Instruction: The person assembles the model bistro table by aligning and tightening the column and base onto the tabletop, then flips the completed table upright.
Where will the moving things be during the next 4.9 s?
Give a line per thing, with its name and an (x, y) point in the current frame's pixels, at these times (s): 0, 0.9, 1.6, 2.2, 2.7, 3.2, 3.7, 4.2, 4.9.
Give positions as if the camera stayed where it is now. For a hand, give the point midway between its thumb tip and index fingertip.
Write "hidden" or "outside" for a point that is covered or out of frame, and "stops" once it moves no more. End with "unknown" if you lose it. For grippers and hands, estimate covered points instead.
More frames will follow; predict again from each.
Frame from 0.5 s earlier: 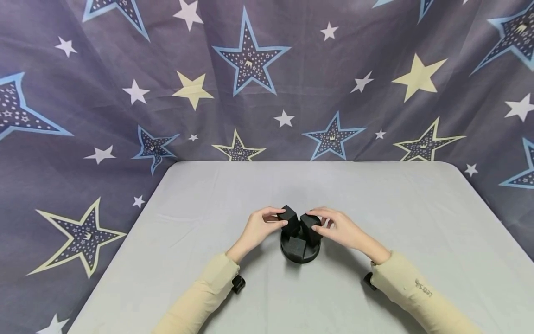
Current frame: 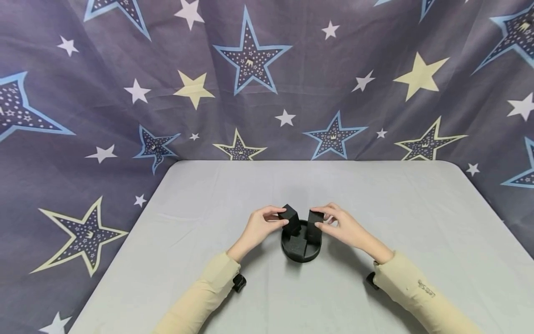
black three-legged round model table: (300, 239) (301, 239) (301, 239) (301, 239) (302, 241) (303, 247) (304, 242) (305, 231) (306, 227)

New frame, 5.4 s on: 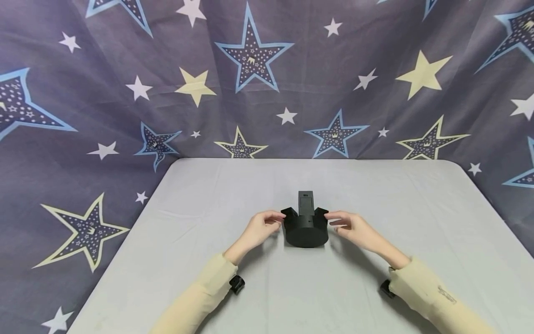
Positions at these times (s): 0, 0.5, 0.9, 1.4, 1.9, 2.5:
black block-shaped table leg: (320, 214) (321, 214) (320, 213) hidden hidden (324, 245)

